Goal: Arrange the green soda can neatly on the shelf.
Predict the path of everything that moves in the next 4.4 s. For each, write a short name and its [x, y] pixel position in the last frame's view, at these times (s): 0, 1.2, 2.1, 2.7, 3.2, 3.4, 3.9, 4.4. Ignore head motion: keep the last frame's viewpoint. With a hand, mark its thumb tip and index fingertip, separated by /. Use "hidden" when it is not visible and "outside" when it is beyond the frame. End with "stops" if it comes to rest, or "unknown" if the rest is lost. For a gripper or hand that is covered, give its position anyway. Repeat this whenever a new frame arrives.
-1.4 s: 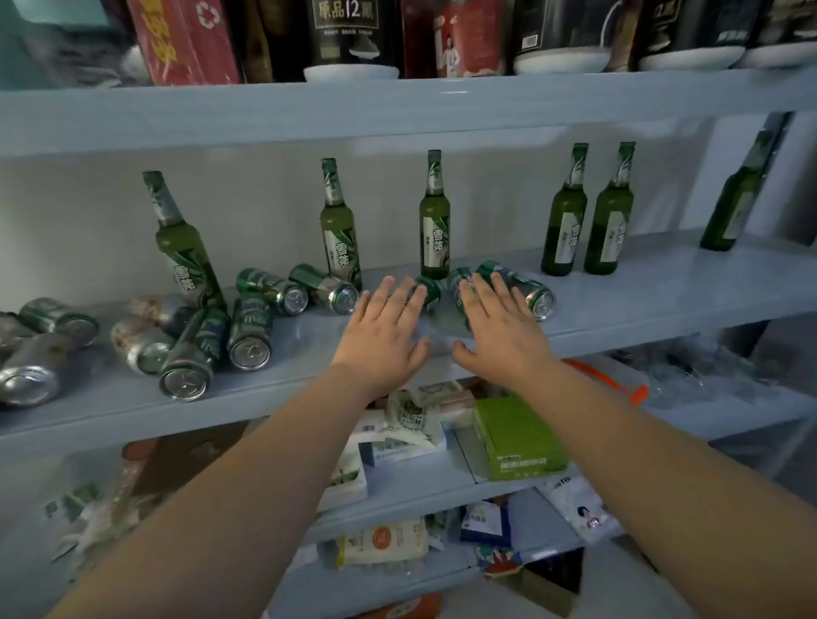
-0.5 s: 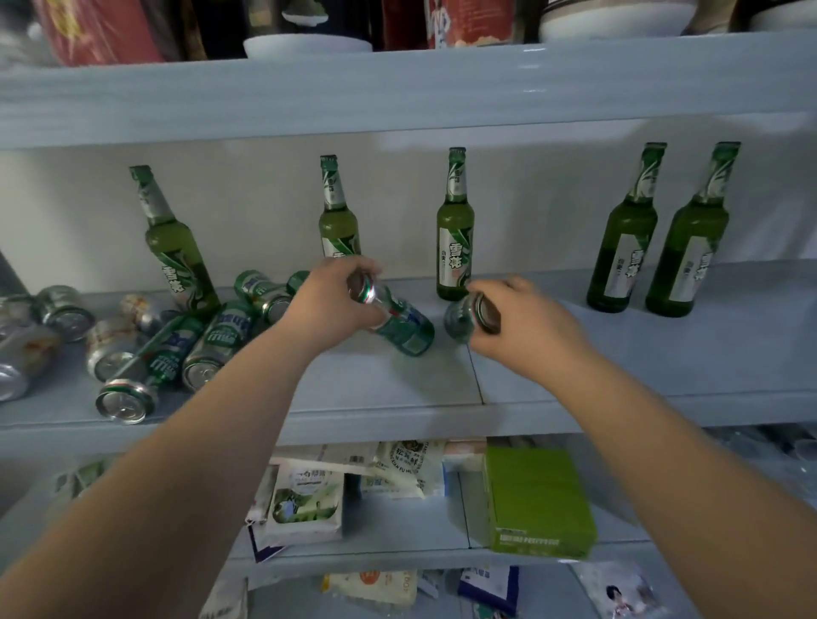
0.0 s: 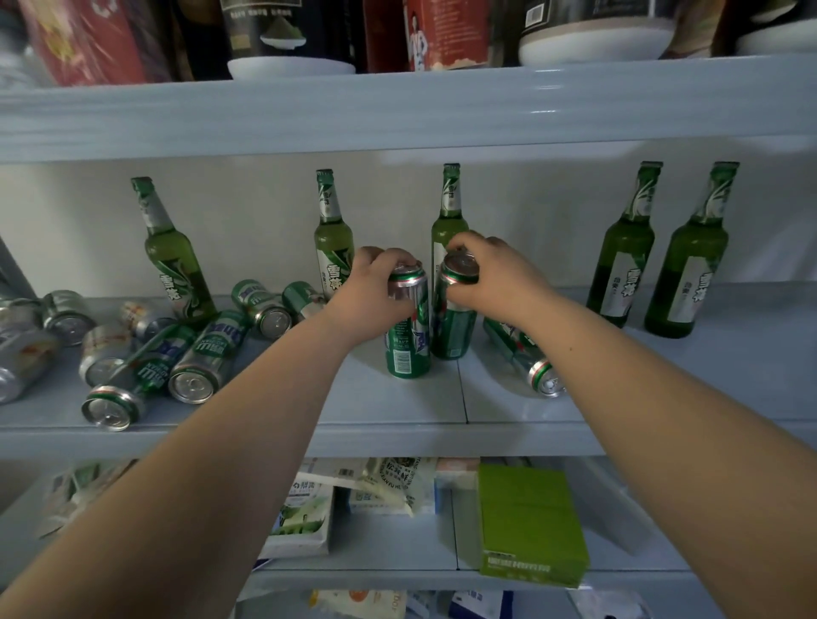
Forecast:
tall green can: [523, 356] [521, 345] [528, 303] [526, 310] stops
tall green can: [209, 356] [209, 356] [209, 356] [209, 356] [209, 356] [209, 356] [214, 333] [215, 333]
tall green can: [304, 301] [304, 301] [304, 301] [304, 301] [304, 301] [304, 301] [296, 304] [284, 304]
left hand: [408, 302]/[413, 259] [512, 398]/[509, 339] [544, 371]/[521, 308] [445, 411]/[420, 347] [286, 410]/[252, 352] [238, 402]/[210, 355] [217, 381]/[216, 339] [204, 367]/[200, 326]
right hand: [449, 291]/[447, 248] [521, 389]/[546, 338] [527, 286]/[539, 241] [467, 389]/[478, 313] [307, 413]/[304, 338] [282, 368]/[302, 296] [297, 330]/[320, 295] [305, 326]/[317, 294]

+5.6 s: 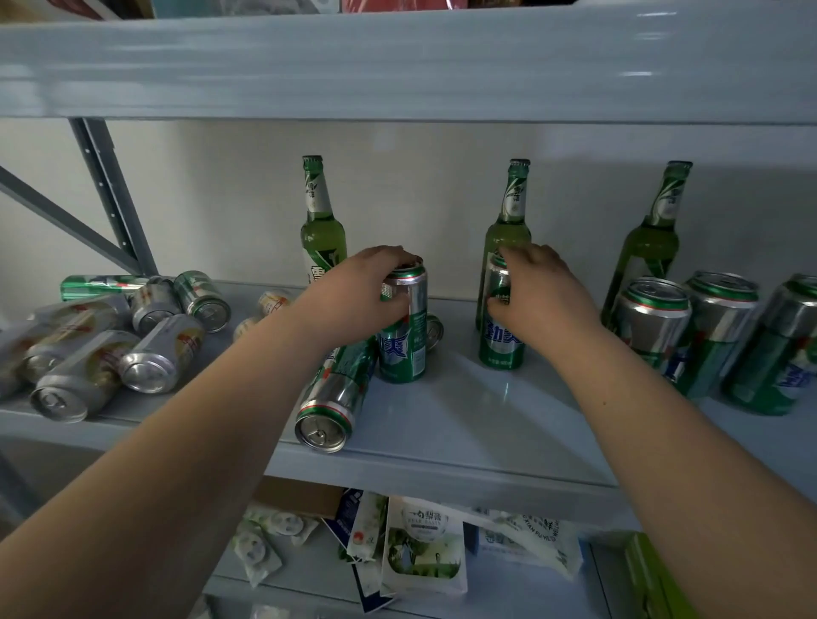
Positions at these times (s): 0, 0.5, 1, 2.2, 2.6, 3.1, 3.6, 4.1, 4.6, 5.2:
tall green can: [433, 331] [433, 331] [428, 325] [431, 292] [438, 289] [430, 289] [429, 265] stops
tall green can: [337, 391] [337, 391] [337, 391] [337, 391] [337, 391] [337, 391] [351, 368] [335, 372] [361, 372] [443, 355]
left hand: [402, 291]/[412, 250] [394, 314]/[411, 249] [381, 307]/[407, 246] [386, 315]/[408, 248] [392, 320]/[408, 247] [397, 327]/[400, 242] [375, 387]/[345, 321] [341, 411]/[311, 359] [378, 340]/[379, 290] [436, 334]/[445, 276]
right hand: [496, 299]/[507, 254] [454, 275]/[434, 250] [425, 330]/[412, 331] [428, 287]/[425, 276] [431, 258]/[441, 258] [431, 285]/[421, 225] [397, 330]/[395, 250] [399, 384]/[391, 339] [417, 356]/[429, 307] [462, 374]/[500, 294]

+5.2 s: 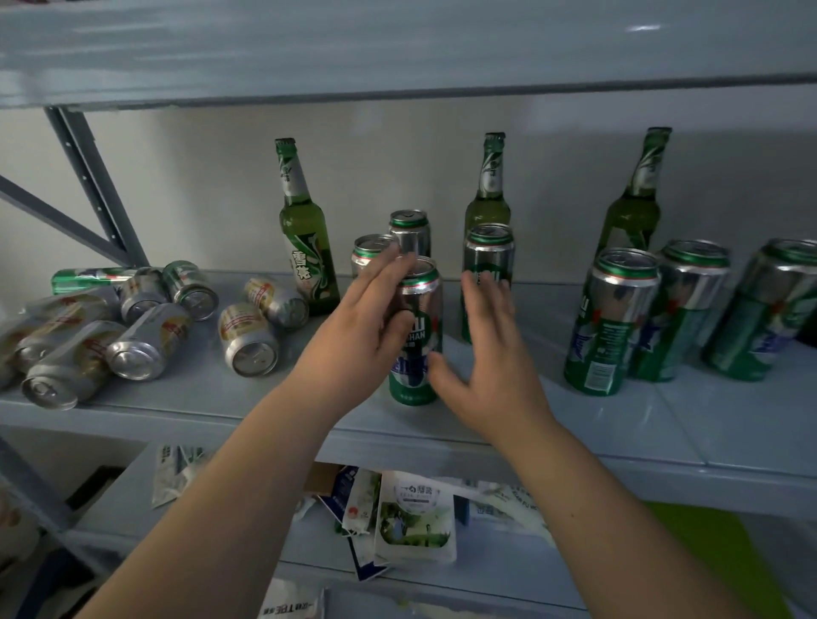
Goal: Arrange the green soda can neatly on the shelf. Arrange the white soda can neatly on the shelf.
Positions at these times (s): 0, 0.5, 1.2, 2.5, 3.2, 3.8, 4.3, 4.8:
white can with gold label: [248, 338] [248, 338] [248, 338] [221, 315] stops
white can with gold label: [276, 303] [276, 303] [276, 303] [268, 288] [267, 282] stops
left hand: [406, 311]/[413, 254] [345, 404]/[319, 328] [215, 397]/[210, 331] [216, 318]/[200, 288] [233, 372]/[190, 298] [189, 401]/[171, 332] [78, 408]/[47, 350] [75, 390]/[68, 346]
right hand: [432, 349]/[469, 269] [363, 422]/[367, 327] [276, 340]/[264, 281] [253, 291]/[266, 265] [258, 294]/[265, 250] [210, 307]/[228, 260] [114, 386]/[106, 329] [123, 379]/[123, 334]

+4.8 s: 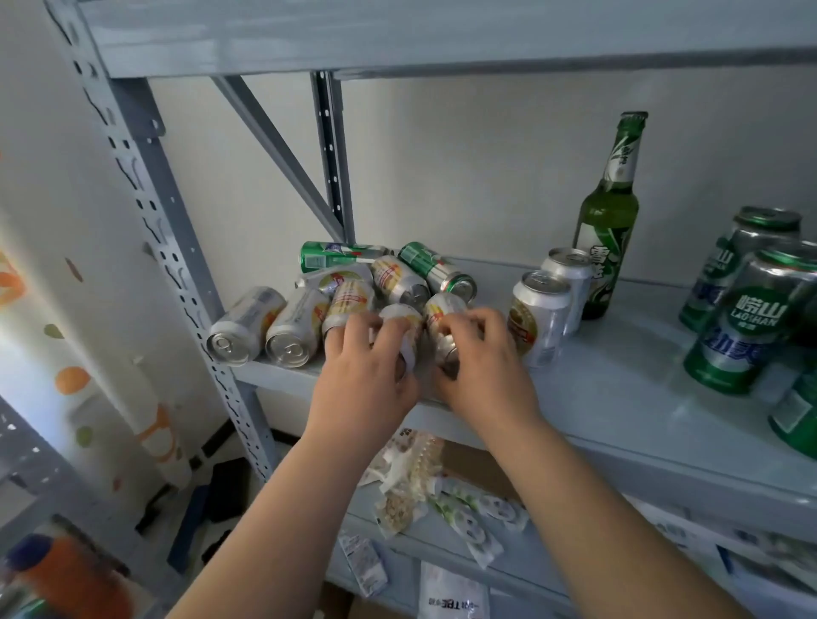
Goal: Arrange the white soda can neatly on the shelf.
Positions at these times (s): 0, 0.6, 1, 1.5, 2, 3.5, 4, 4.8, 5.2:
tall green can: [437, 271] [437, 271] [437, 271] [437, 271] [437, 257] [427, 215] [408, 219] stops
tall green can: [345, 257] [345, 257] [345, 257] [345, 257] [345, 257] [345, 257] [345, 257] [357, 224] [360, 226]
white can with gold label: [400, 334] [404, 309] [401, 312] [388, 308] stops
white can with gold label: [447, 327] [446, 308] stops
white can with gold label: [400, 281] [400, 281] [400, 281] [408, 280] [417, 280] [410, 256] stops
left hand: [402, 379]/[397, 331] [401, 316]/[396, 283] [387, 323]/[394, 275] [387, 260]/[394, 241] [435, 287]/[417, 283] [398, 219]/[402, 216] [314, 257]/[338, 247] [364, 245]/[356, 213] [375, 244]/[353, 214]
right hand: [436, 371]/[441, 323] [440, 302]/[443, 260] [438, 290]/[447, 269] [435, 248]/[441, 230] [445, 284]/[444, 263] [434, 213]/[424, 187] [407, 216]/[397, 195] [408, 215]/[397, 197] [404, 220]/[394, 202]

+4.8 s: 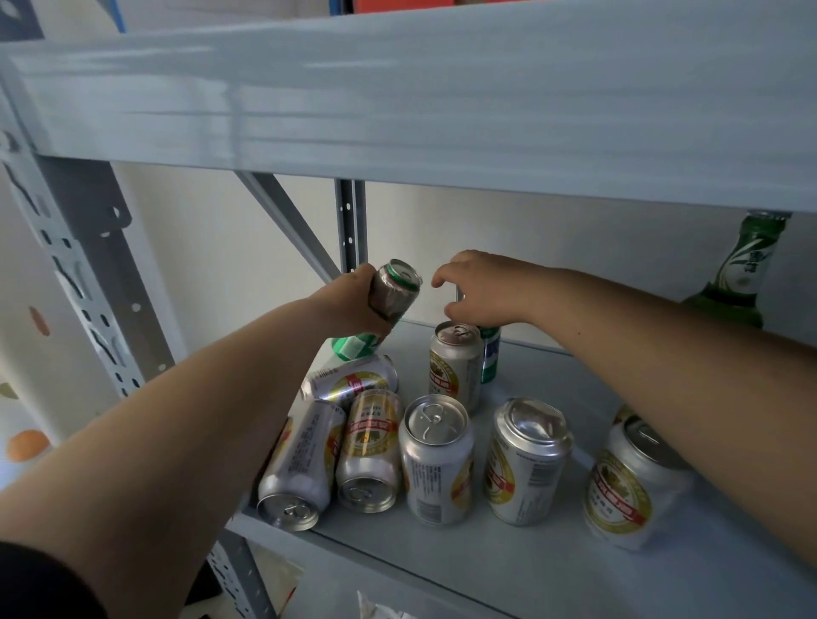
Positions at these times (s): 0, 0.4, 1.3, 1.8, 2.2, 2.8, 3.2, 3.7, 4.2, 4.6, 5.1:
white can with gold label: [350, 379] [350, 379] [353, 371] [358, 358] [335, 366] stops
white can with gold label: [303, 462] [303, 462] [303, 462] [303, 462] [303, 462] [302, 477] [294, 482] [290, 453] [282, 463] stops
white can with gold label: [370, 449] [370, 449] [370, 449] [370, 449] [370, 449] [354, 444] [347, 471] [350, 461] [333, 478] stops
white can with gold label: [222, 481] [222, 481] [222, 481] [222, 481] [222, 481] [222, 481] [222, 481] [222, 481] [222, 481] [235, 477] [199, 489]
left hand: [385, 331]/[377, 288] [401, 335]/[373, 290] [385, 377]/[363, 344] [360, 356]/[345, 325] [351, 409]/[345, 344] [294, 530]/[318, 442] [285, 529]/[307, 440] [311, 423]/[310, 378] [292, 443]/[284, 375] [263, 542]/[231, 454] [244, 479]/[206, 424]
right hand: [447, 305]/[431, 278] [442, 312]/[427, 284] [414, 332]/[401, 316] [410, 342]/[394, 320] [362, 427]/[370, 403] [362, 486]/[360, 447] [371, 501]/[357, 448] [343, 413]/[374, 378] [320, 442]/[335, 329] [290, 544]/[299, 449] [301, 535]/[318, 444]

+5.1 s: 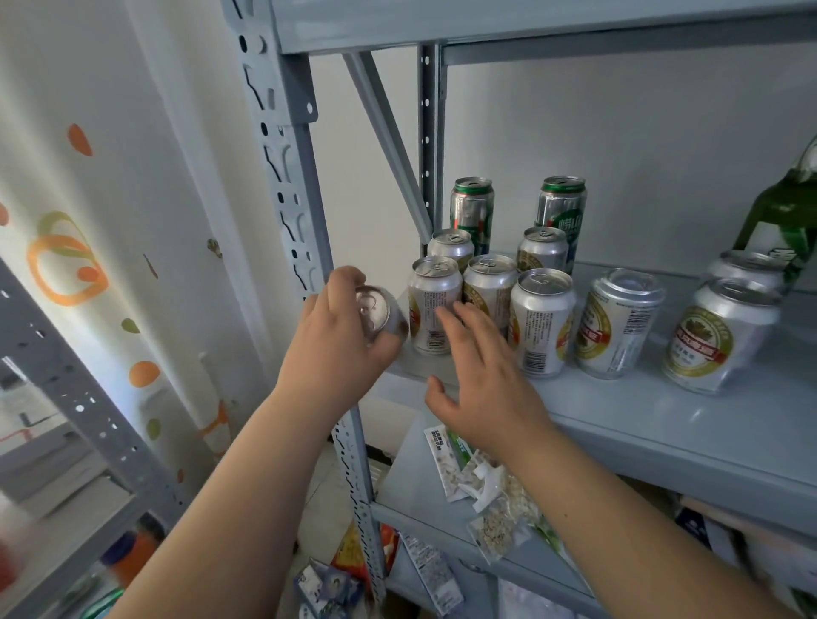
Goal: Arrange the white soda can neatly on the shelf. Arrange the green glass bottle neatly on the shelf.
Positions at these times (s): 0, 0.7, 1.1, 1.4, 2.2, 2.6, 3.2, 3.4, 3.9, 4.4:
left hand: [395, 326]/[364, 285] [382, 291]/[382, 265] [383, 335]/[372, 275] [496, 383]/[474, 301] outside unknown
right hand: [434, 375]/[444, 308] [438, 375]/[451, 303] [438, 376]/[460, 297] [519, 402]/[554, 319] unknown

